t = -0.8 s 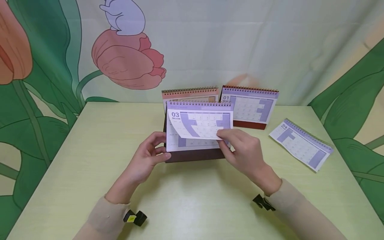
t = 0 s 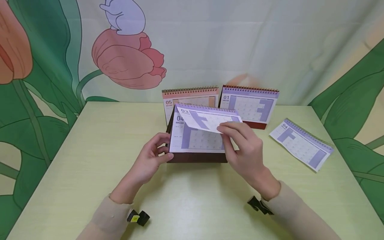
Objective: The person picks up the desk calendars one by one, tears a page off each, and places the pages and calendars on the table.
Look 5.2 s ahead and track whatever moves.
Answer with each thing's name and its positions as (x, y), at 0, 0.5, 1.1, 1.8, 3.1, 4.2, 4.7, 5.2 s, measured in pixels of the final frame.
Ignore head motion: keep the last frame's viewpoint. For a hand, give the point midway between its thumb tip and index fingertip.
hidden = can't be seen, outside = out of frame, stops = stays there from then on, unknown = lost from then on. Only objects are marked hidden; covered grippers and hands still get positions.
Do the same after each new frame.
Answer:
purple desk calendar with dark brown base: (203, 135) (202, 135) (200, 135) (200, 135) (204, 136) (207, 138) (215, 140) (208, 141)
purple March calendar page: (208, 119) (206, 126) (202, 128) (205, 127) (216, 110) (277, 96) (283, 103) (317, 91)
left hand: (172, 144) (170, 143) (170, 144) (172, 145) (175, 146) (172, 147) (179, 148) (173, 149)
right hand: (213, 130) (207, 141) (205, 144) (207, 143) (226, 117) (281, 99) (284, 106) (310, 107)

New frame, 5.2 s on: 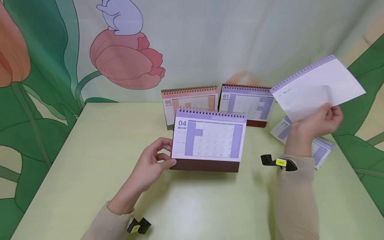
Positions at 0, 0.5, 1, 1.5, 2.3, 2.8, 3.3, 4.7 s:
purple desk calendar with dark brown base: (208, 140) (195, 136) (186, 132) (179, 130) (174, 131) (168, 132) (150, 129) (119, 117)
purple March calendar page: (317, 88) (318, 90) (309, 99) (308, 109) (301, 133) (302, 135) (303, 136) (303, 139)
left hand: (173, 149) (164, 148) (158, 145) (152, 144) (149, 145) (144, 146) (128, 146) (108, 138)
right hand: (310, 105) (313, 101) (308, 105) (303, 112) (277, 138) (272, 143) (269, 143) (253, 151)

